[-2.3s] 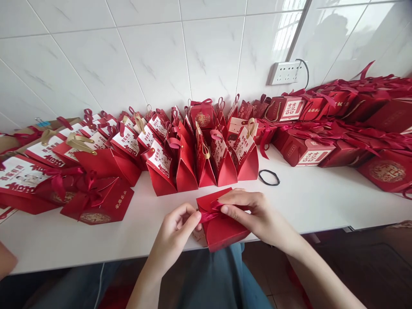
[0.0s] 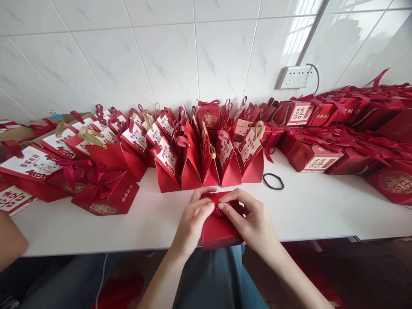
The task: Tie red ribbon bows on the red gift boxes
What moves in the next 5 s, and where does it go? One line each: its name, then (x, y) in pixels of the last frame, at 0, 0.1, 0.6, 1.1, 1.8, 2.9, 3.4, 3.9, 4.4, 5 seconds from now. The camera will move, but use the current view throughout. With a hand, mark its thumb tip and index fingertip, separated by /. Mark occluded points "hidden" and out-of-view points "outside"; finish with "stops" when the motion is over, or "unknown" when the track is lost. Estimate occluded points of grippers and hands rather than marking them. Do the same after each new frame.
left hand: (213, 201)/(217, 218) (216, 200)/(218, 217) (215, 197)/(214, 221) (209, 201)/(209, 218) (205, 224)/(203, 244) (200, 215)/(198, 239) (197, 214)/(194, 239) (189, 218)/(190, 226) (215, 217)/(224, 218) (213, 220)/(226, 208)
right hand: (219, 202)/(219, 207) (220, 202)/(218, 203) (226, 210)/(226, 211) (235, 205)/(232, 217) (250, 208)/(248, 215) (235, 207)/(234, 204) (242, 206)/(242, 206) (243, 197)/(244, 218) (231, 196)/(231, 190) (246, 191)/(250, 198)

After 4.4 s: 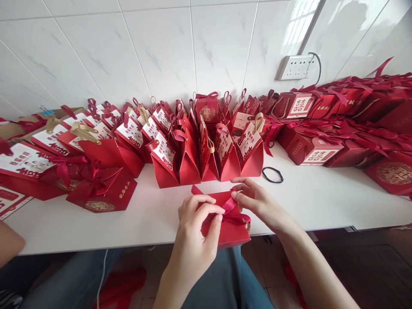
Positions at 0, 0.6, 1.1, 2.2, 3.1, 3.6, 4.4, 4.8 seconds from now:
left hand: (214, 213)/(223, 213) (212, 216)/(225, 203) (214, 217)/(223, 202) (214, 215)/(223, 200) (193, 213)/(189, 237) (195, 213)/(191, 235) (197, 194)/(199, 194) (190, 203)/(197, 194)
right hand: (230, 191)/(230, 185) (246, 186)/(249, 193) (241, 206)/(252, 229) (239, 214)/(250, 227) (244, 210)/(260, 234) (241, 199)/(255, 224) (240, 187)/(242, 197) (257, 180)/(248, 192)

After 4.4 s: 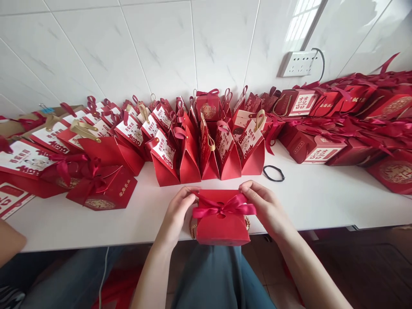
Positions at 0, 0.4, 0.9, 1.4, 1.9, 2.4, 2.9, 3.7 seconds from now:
plain-topped red gift box with ribbon: (221, 218) (222, 220) (223, 221) (222, 225) (228, 224) (231, 219) (237, 202) (236, 205)
left hand: (197, 192)/(200, 192) (190, 201)/(197, 192) (197, 185)/(195, 194) (208, 185)/(202, 191) (214, 188)/(208, 189) (200, 196)/(195, 199) (207, 226)/(208, 207) (207, 213)/(213, 199)
right hand: (241, 184)/(242, 195) (258, 177)/(249, 190) (236, 180)/(240, 194) (217, 186)/(221, 193) (218, 184)/(220, 186) (255, 269)/(269, 227) (253, 222)/(270, 190) (246, 228)/(247, 191)

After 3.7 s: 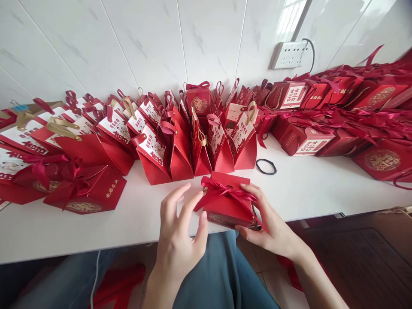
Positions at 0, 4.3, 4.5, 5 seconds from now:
red 歡喜 gift box with ribbon: (303, 137) (301, 134) (316, 145) (226, 204)
right hand: (239, 224)/(239, 187) (299, 136)/(311, 134) (313, 144)/(338, 139) (250, 221)/(238, 193)

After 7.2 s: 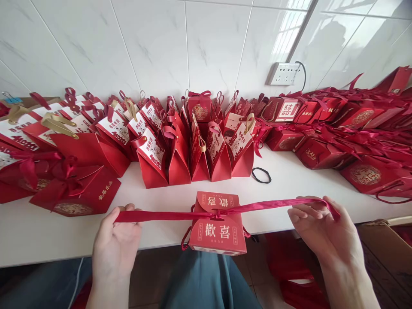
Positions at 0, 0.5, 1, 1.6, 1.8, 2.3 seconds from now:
red 歡喜 gift box with ribbon: (218, 223) (217, 223) (218, 224) (216, 230) stops
left hand: (119, 205)/(119, 211) (120, 210)/(120, 216) (193, 208)/(192, 219) (191, 213)/(177, 236) (188, 213)/(175, 236) (187, 214)/(176, 239)
right hand: (319, 195)/(328, 208) (320, 198)/(319, 208) (242, 206)/(240, 209) (235, 213)/(242, 228) (239, 214)/(245, 240) (246, 208)/(246, 234)

